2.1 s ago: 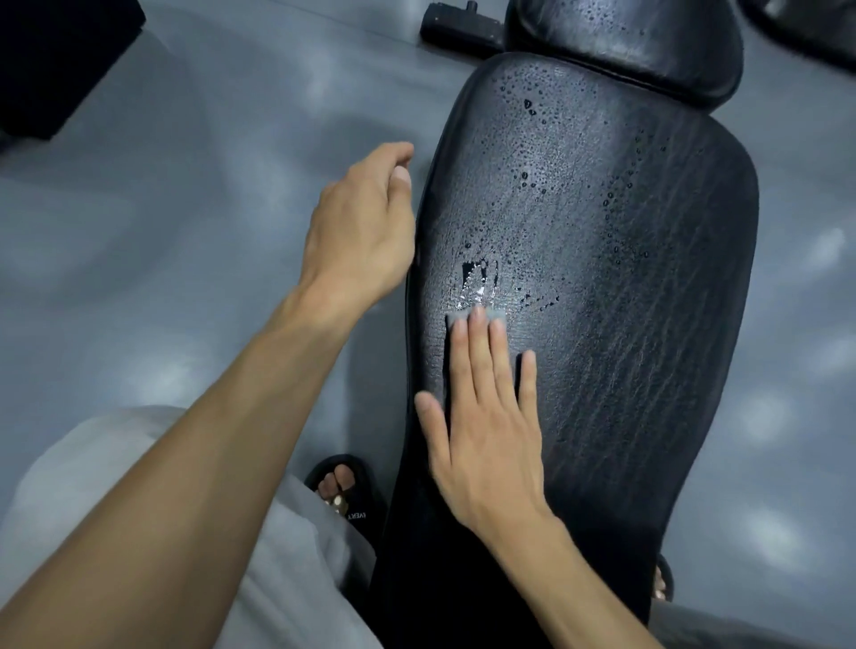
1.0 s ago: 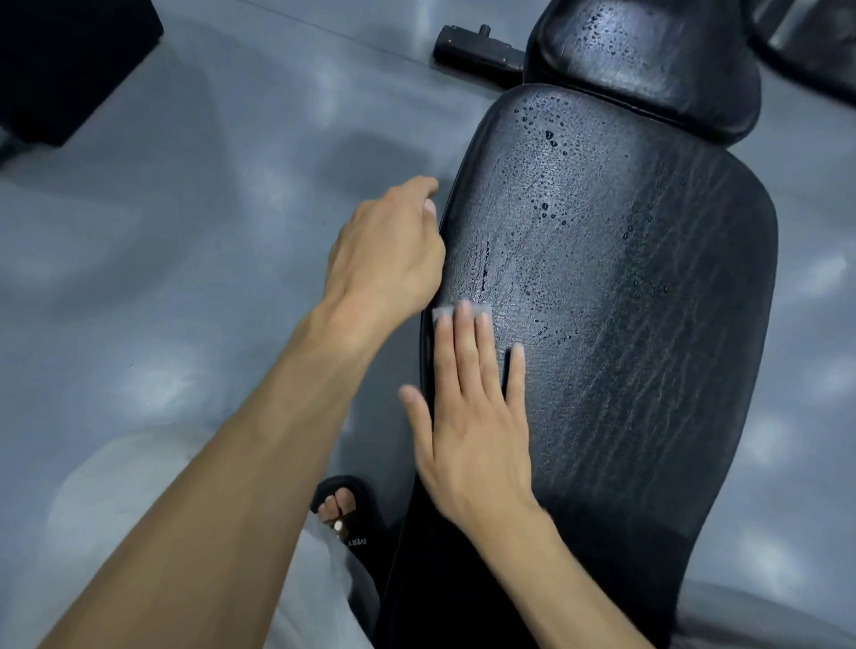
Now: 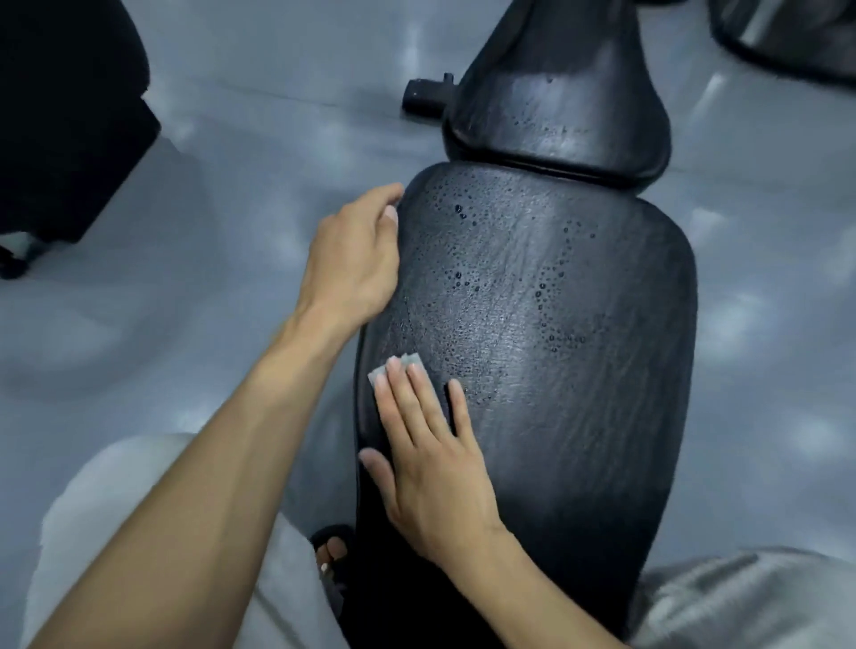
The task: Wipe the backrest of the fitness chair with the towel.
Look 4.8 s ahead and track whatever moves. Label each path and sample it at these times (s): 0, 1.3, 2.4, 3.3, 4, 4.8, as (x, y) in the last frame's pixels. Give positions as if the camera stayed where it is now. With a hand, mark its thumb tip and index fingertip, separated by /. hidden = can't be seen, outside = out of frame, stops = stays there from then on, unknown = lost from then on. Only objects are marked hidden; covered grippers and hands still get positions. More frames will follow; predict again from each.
small folded gray towel: (397, 371) (465, 396) (463, 402) (424, 297) (429, 369) (457, 303)
left hand: (388, 210)/(404, 193) (492, 469)/(493, 397) (511, 471)/(496, 395) (468, 349)/(449, 283) (477, 436)/(460, 361) (488, 359)/(487, 297)
right hand: (371, 450)/(390, 379) (553, 462)/(543, 410) (549, 468)/(543, 423) (545, 464)/(538, 419) stops

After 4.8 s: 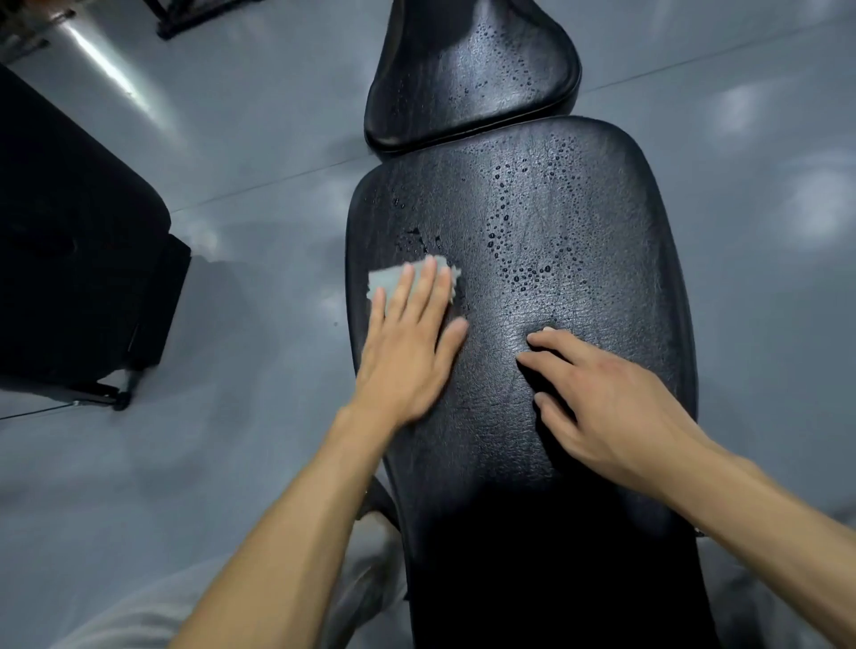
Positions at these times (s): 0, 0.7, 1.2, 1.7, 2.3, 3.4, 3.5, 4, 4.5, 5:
small folded gray towel: (412, 281) (421, 245) (433, 355) (491, 363) (505, 297) (479, 264) (496, 300) (559, 246) (582, 235) (598, 227)
left hand: (457, 320)/(440, 266) (452, 274)/(451, 231) (474, 412)/(466, 348) (537, 435)/(527, 363) (538, 354)/(540, 296) (520, 308)/(510, 254) (538, 358)/(530, 297) (605, 299)/(591, 242) (629, 290)/(616, 234) (642, 288)/(635, 226)
right hand: (537, 394)/(518, 356) (538, 391)/(519, 356) (538, 391)/(518, 355) (593, 351)/(579, 305) (606, 352)/(578, 329) (613, 365)/(582, 359) (615, 364)/(581, 357) (665, 324)/(622, 316) (708, 306)/(662, 295) (751, 285)/(705, 275)

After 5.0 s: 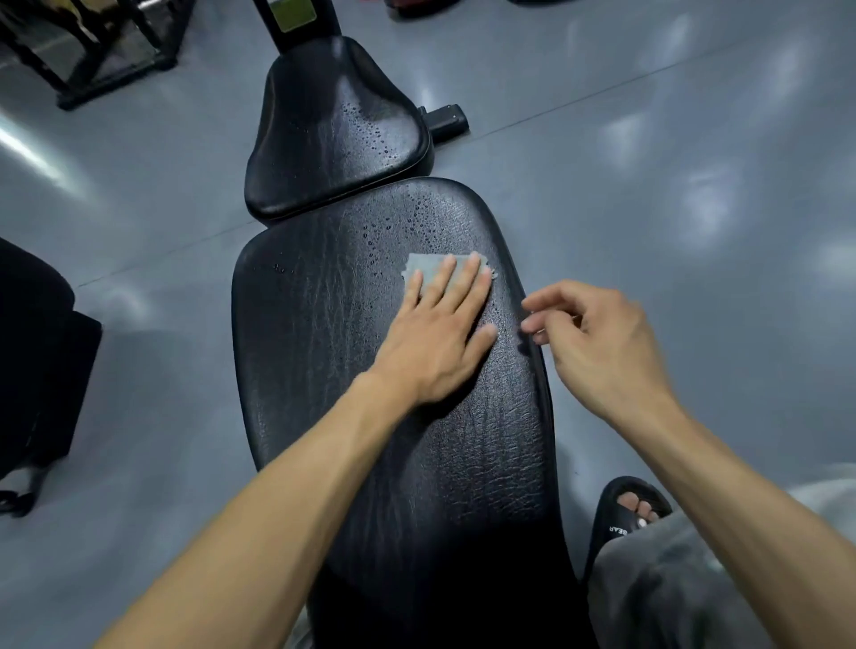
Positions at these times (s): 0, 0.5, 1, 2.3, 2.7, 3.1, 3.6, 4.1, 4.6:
small folded gray towel: (447, 274) (460, 265) (485, 270) (478, 304) (410, 390) (498, 474) (519, 424) (509, 379) (494, 353)
left hand: (489, 324)/(481, 269) (508, 313)/(497, 261) (527, 316)/(531, 277) (442, 309)/(480, 279) (389, 367)/(418, 319) (337, 469)/(359, 429) (366, 477)/(389, 442) (378, 488)/(400, 441) (380, 480)/(402, 433)
right hand: (552, 317)/(522, 311) (561, 313)/(528, 307) (566, 307)/(535, 300) (575, 311)/(541, 306) (416, 373)/(418, 350) (507, 458)/(524, 453) (539, 437)/(557, 441) (483, 434)/(501, 371) (468, 412)/(486, 351)

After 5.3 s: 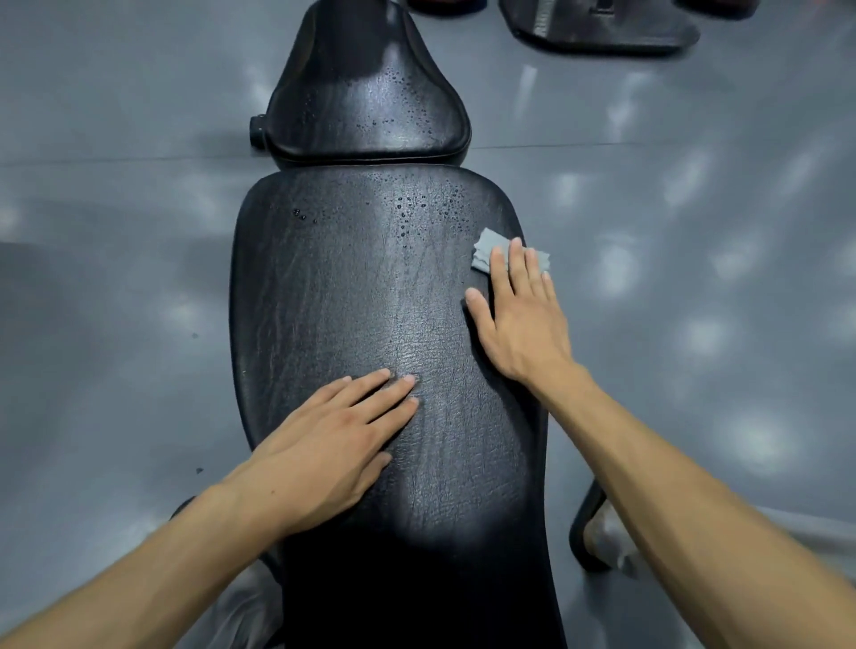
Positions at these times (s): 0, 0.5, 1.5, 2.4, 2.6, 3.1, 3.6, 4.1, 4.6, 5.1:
small folded gray towel: (508, 258) (504, 285) (446, 401) (391, 274) (387, 411) (353, 354) (314, 304) (253, 304) (240, 333) (253, 316)
left hand: (383, 459)/(406, 408) (362, 454)/(382, 403) (334, 437)/(350, 383) (313, 397)/(312, 324) (305, 398)/(304, 324) (284, 391)/(275, 318) (226, 377)/(233, 322) (176, 386)/(200, 346) (178, 375)/(192, 349) (222, 340)/(219, 314)
right hand: (475, 293)/(505, 253) (471, 325)/(498, 281) (421, 473)/(433, 402) (355, 327)/(386, 272) (356, 497)/(379, 417) (321, 427)/(346, 358) (284, 367)/(310, 306) (230, 364)/(250, 305) (216, 397)/(226, 361) (234, 400)/(218, 337)

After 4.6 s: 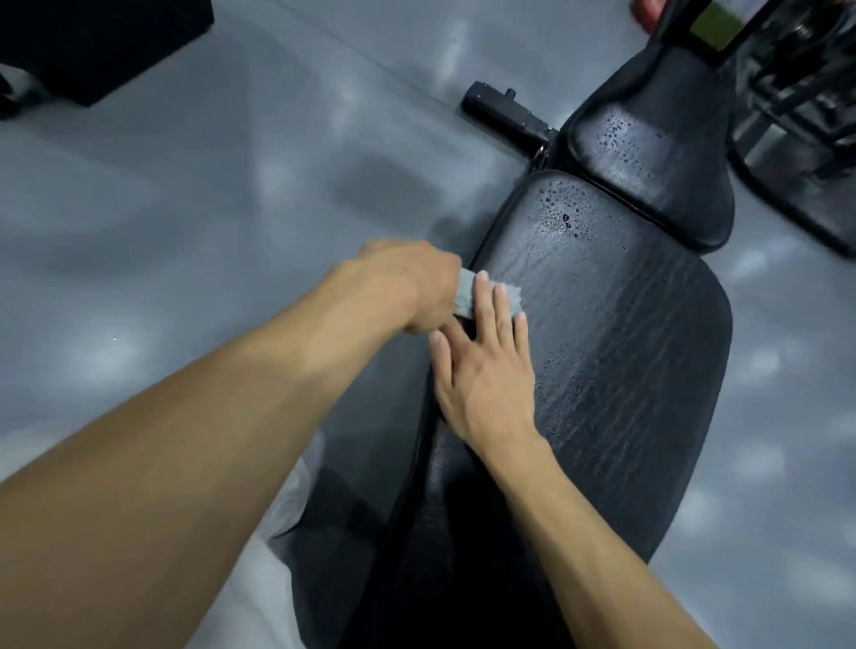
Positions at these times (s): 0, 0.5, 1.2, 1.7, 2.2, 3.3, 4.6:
small folded gray towel: (484, 296) (506, 290) (537, 244) (532, 238) (520, 214) (539, 214) (561, 253)
left hand: (430, 301)/(441, 284) (488, 299)/(479, 269) (521, 248)/(506, 215) (509, 210)/(501, 157) (462, 255)/(469, 257) (473, 241)/(480, 241) (472, 256)/(481, 252)
right hand: (440, 336)/(444, 306) (439, 345)/(454, 284) (457, 295)/(487, 230) (459, 282)/(488, 227) (484, 260)/(512, 217) (507, 254)/(534, 218) (526, 287)/(552, 247)

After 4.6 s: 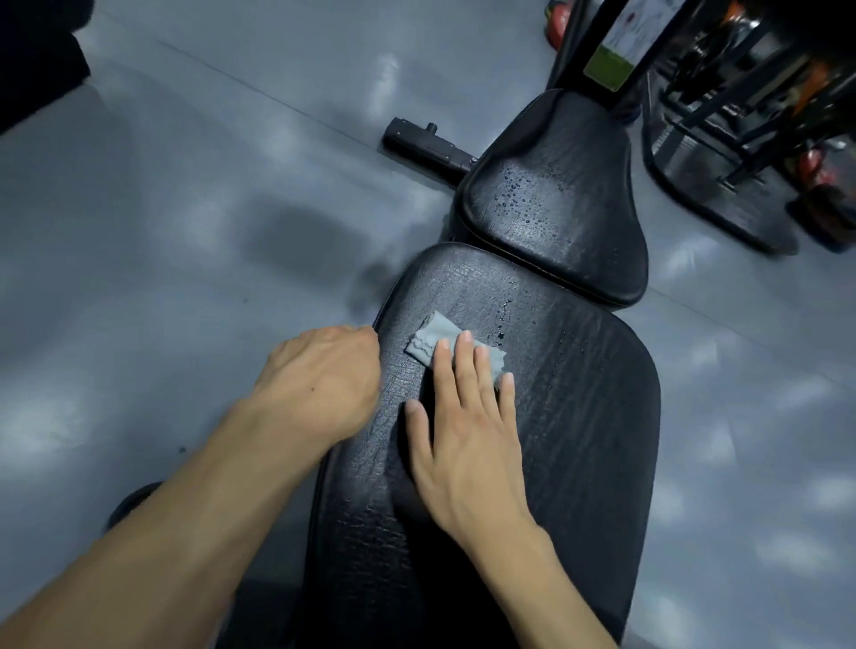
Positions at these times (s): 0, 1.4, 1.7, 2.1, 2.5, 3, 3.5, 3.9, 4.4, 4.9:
small folded gray towel: (455, 349) (437, 536) (522, 629) outside (577, 589) (600, 646) (610, 639) (630, 639) (637, 563) (645, 493)
left hand: (347, 368)/(358, 361) (481, 578)/(453, 479) outside/(551, 615) outside/(595, 639) outside/(603, 571) outside/(629, 643) outside/(638, 643) outside (628, 600)/(658, 569) (639, 526)/(660, 490)
right hand: (416, 398)/(447, 339) (724, 562)/(696, 514) (743, 562)/(715, 514) (762, 553)/(730, 521) (756, 550)/(724, 517) (747, 540)/(715, 510) (742, 522)/(710, 493) (746, 528)/(711, 498) (746, 519)/(711, 486) (745, 500)/(713, 470)

